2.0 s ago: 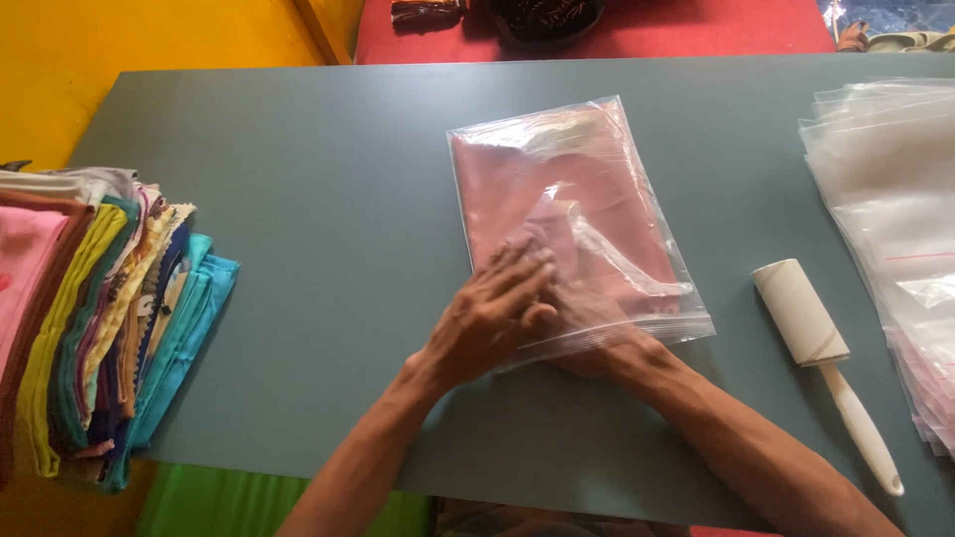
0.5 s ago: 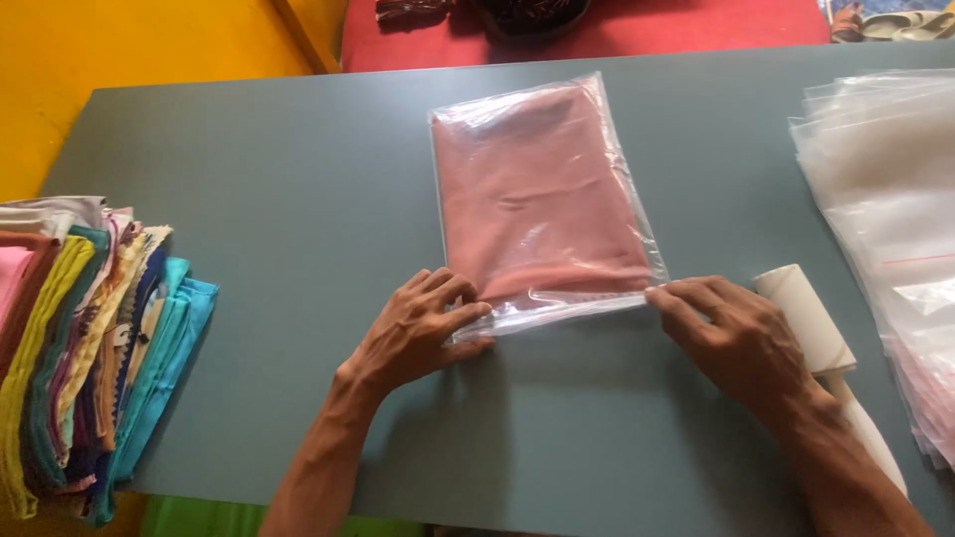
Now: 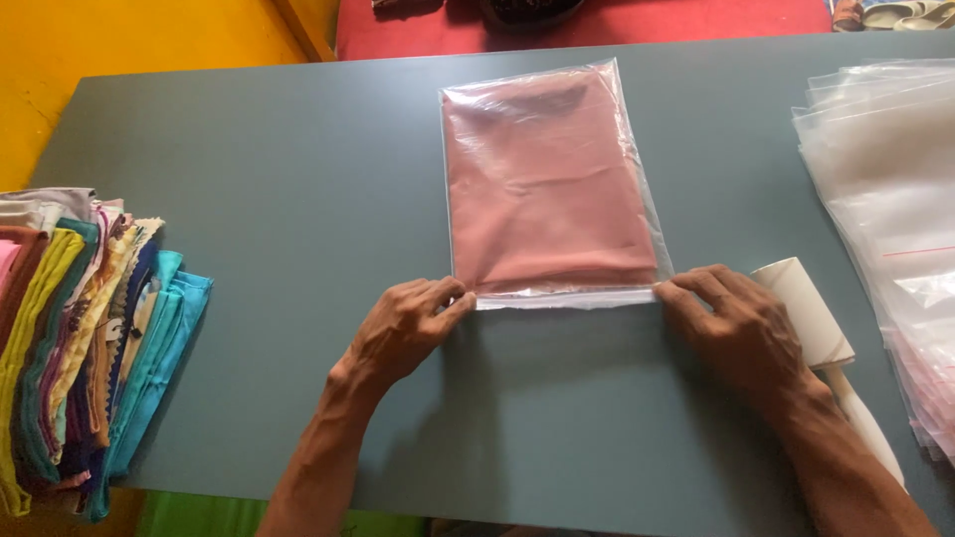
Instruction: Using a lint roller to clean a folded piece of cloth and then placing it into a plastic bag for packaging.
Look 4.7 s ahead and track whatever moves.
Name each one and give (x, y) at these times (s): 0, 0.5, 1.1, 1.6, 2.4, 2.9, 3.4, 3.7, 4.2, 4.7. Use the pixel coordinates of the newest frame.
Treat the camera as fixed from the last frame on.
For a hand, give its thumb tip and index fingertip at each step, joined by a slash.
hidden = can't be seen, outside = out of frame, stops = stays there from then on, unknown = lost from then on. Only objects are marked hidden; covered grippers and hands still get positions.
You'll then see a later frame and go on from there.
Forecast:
clear zip bag with pink cloth: (549, 189) (549, 192) (554, 193) (549, 201) (560, 275) (567, 285) (569, 298) (569, 320) (560, 317) (555, 317)
left hand: (443, 293)/(464, 300) (445, 283)/(455, 301) (447, 287)/(462, 308) (472, 302)/(473, 317) (488, 372)/(463, 366) (478, 257)/(461, 227) (447, 274)/(457, 286) (444, 279)/(475, 285) (559, 325)/(544, 253) (559, 327)/(548, 256)
right hand: (682, 290)/(664, 295) (679, 284)/(677, 304) (696, 291)/(689, 314) (659, 309)/(650, 305) (668, 347)/(680, 345) (646, 269)/(643, 248) (672, 270)/(661, 260) (692, 266)/(655, 249) (571, 330)/(565, 259) (567, 327)/(557, 260)

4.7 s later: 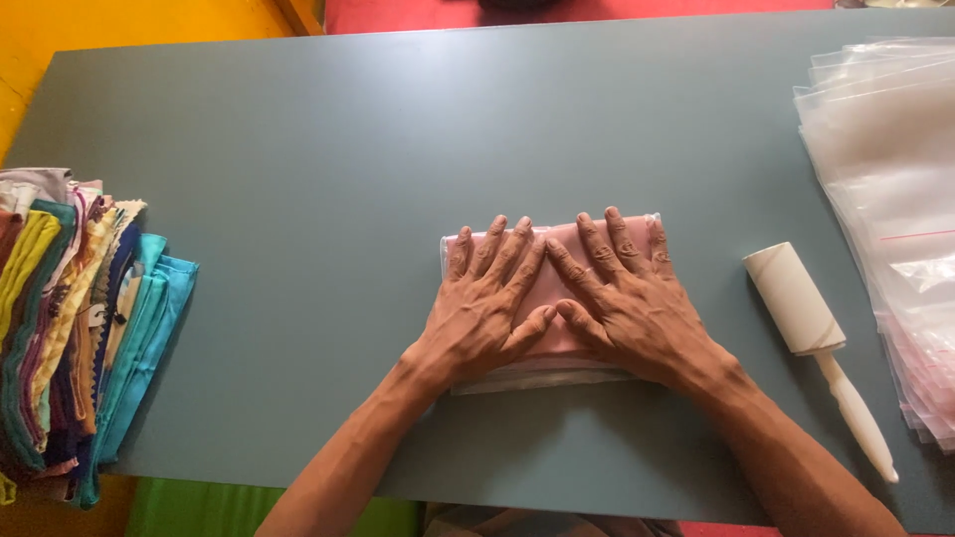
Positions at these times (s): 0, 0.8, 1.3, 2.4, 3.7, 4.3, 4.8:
clear zip bag with pink cloth: (549, 301) (550, 301) (550, 303) (563, 325) (532, 177) (557, 151) (553, 163)
left hand: (553, 311)/(542, 240) (551, 314)/(540, 243) (552, 315)/(540, 243) (387, 220)/(424, 209) (500, 269)/(494, 206) (488, 242)/(498, 241) (475, 275)/(486, 273)
right hand: (561, 311)/(551, 244) (561, 313)/(550, 246) (561, 312)/(549, 246) (663, 327)/(659, 330) (586, 301)/(581, 280) (631, 266)/(635, 258) (618, 271)/(622, 269)

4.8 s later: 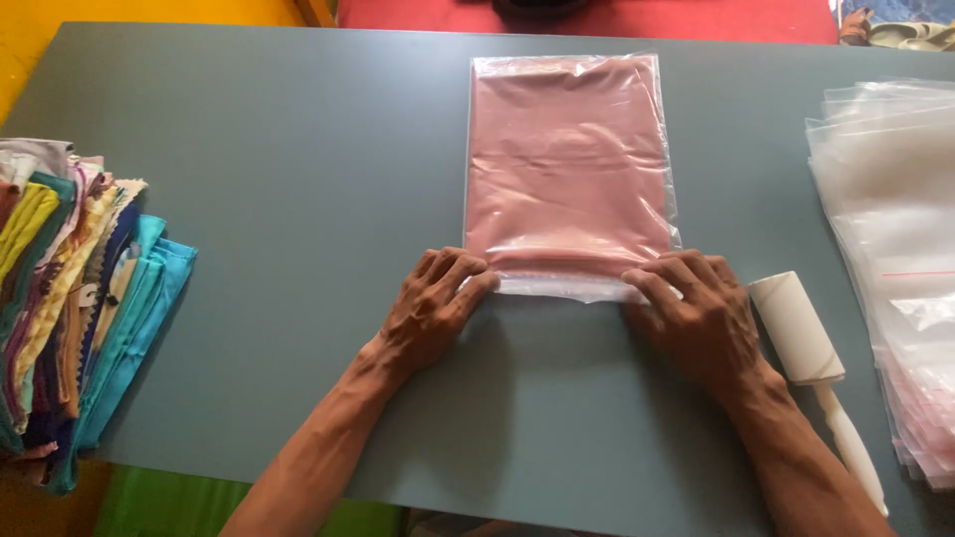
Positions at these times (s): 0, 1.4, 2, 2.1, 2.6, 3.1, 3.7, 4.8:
clear zip bag with pink cloth: (569, 176) (574, 201) (581, 208) (579, 210) (571, 195) (557, 193) (519, 281) (557, 369)
left hand: (483, 282)/(494, 281) (530, 323)/(523, 326) (547, 337)/(540, 337) (551, 342)/(542, 342) (493, 290)/(492, 297) (451, 272)/(440, 285) (444, 267)/(440, 245) (525, 333)/(517, 291)
right hand: (626, 288)/(630, 286) (585, 324)/(589, 322) (569, 340)/(566, 332) (560, 345)/(559, 340) (589, 311)/(595, 315) (614, 309)/(623, 309) (583, 341)/(577, 300) (608, 287)/(606, 254)

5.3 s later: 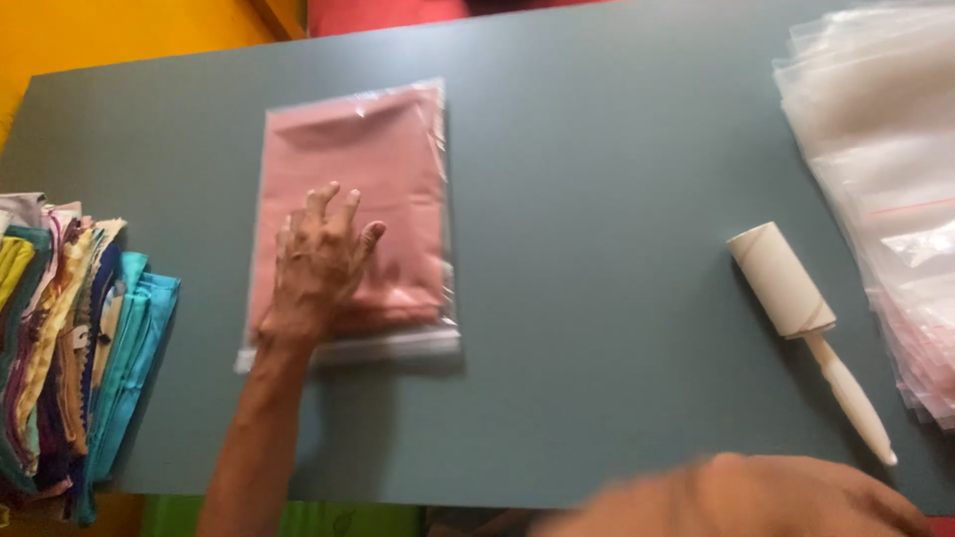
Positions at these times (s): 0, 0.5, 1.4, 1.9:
clear zip bag with pink cloth: (354, 224) (318, 180) (313, 171) (298, 160)
left hand: (384, 231)/(358, 197) (382, 212)/(335, 170) (347, 221)/(278, 178) (332, 226)/(265, 185)

